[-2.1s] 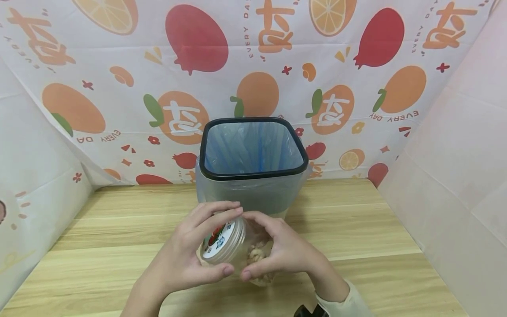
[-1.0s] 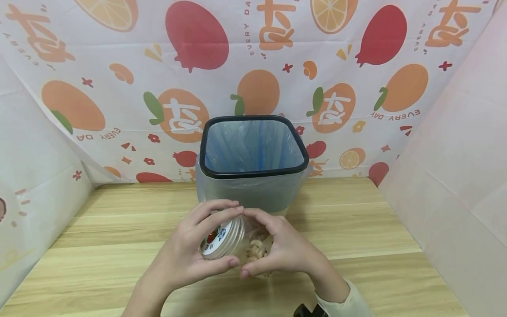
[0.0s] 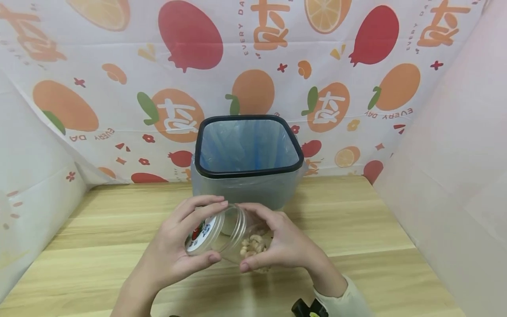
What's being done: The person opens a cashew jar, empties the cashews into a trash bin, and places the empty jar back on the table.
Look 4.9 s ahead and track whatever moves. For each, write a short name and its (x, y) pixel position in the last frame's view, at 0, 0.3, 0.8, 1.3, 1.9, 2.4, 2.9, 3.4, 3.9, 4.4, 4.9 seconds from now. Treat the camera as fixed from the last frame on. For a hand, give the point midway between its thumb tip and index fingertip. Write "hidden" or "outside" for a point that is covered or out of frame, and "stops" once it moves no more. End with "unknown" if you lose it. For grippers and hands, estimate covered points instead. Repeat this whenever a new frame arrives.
clear plastic jar: (246, 238) (246, 232) (249, 230) (251, 227) stops
round jar lid with printed label: (204, 232) (200, 233) (173, 240) (157, 238) (152, 237) (144, 237) (144, 239) (142, 242) (143, 246) (144, 250) (145, 251)
bunch of cashews: (256, 247) (260, 243) (262, 241) (264, 239) stops
left hand: (211, 232) (198, 228) (178, 235) (160, 235) (157, 235) (150, 237) (148, 238) (147, 241) (147, 246) (148, 252) (149, 254)
right hand: (224, 237) (230, 233) (233, 230) (236, 228) stops

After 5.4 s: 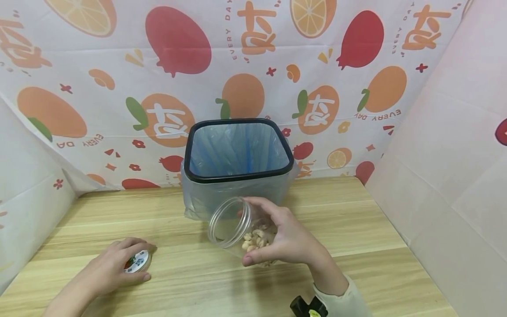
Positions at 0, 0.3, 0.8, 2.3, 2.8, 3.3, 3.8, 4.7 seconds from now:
clear plastic jar: (244, 232) (244, 232) (245, 232) (247, 229) (247, 228) (247, 224) (279, 202) (306, 159)
round jar lid with printed label: (135, 261) (134, 262) (125, 264) stops
bunch of cashews: (257, 241) (257, 241) (258, 242) (260, 239) (260, 238) (257, 236) (282, 220) (315, 173)
left hand: (139, 263) (140, 264) (142, 262) (200, 184) stops

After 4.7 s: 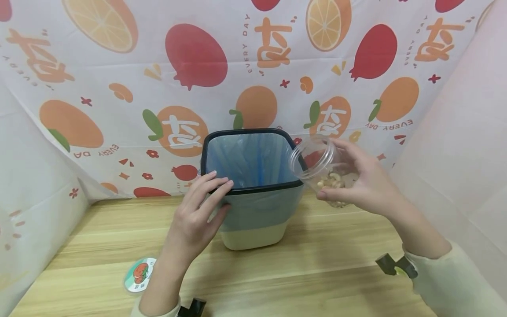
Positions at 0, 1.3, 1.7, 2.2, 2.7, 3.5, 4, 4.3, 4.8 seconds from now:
clear plastic jar: (323, 171) (310, 151) (308, 148) (306, 149) (305, 150) (302, 149) (300, 149) (298, 148) (297, 146)
bunch of cashews: (333, 185) (325, 163) (323, 157) (317, 156) (314, 157) (310, 157) (307, 157) (301, 157) (299, 157)
right hand: (308, 167) (294, 152) (290, 148) (284, 147) (282, 149) (278, 150) stops

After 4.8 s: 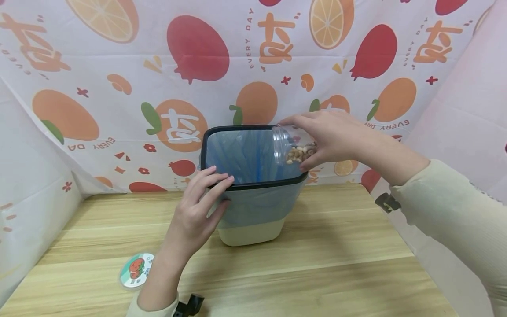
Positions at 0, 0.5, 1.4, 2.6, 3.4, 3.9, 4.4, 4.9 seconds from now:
clear plastic jar: (299, 144) (298, 143) (296, 140) (293, 138) (290, 136) (288, 135) (289, 136) (299, 139)
bunch of cashews: (300, 154) (301, 152) (301, 149) (297, 146) (296, 144) (279, 158) hidden hidden

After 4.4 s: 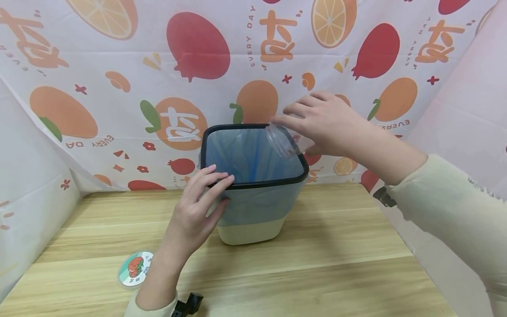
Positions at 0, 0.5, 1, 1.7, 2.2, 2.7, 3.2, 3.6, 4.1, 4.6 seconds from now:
clear plastic jar: (290, 136) (301, 139) (316, 134) (333, 149) (343, 157) (347, 169) (347, 180) (344, 186) (340, 196) (335, 203)
right hand: (277, 139) (282, 139) (297, 132) (319, 139) (330, 151) (334, 162) (335, 174) (333, 179) (330, 189) (324, 196)

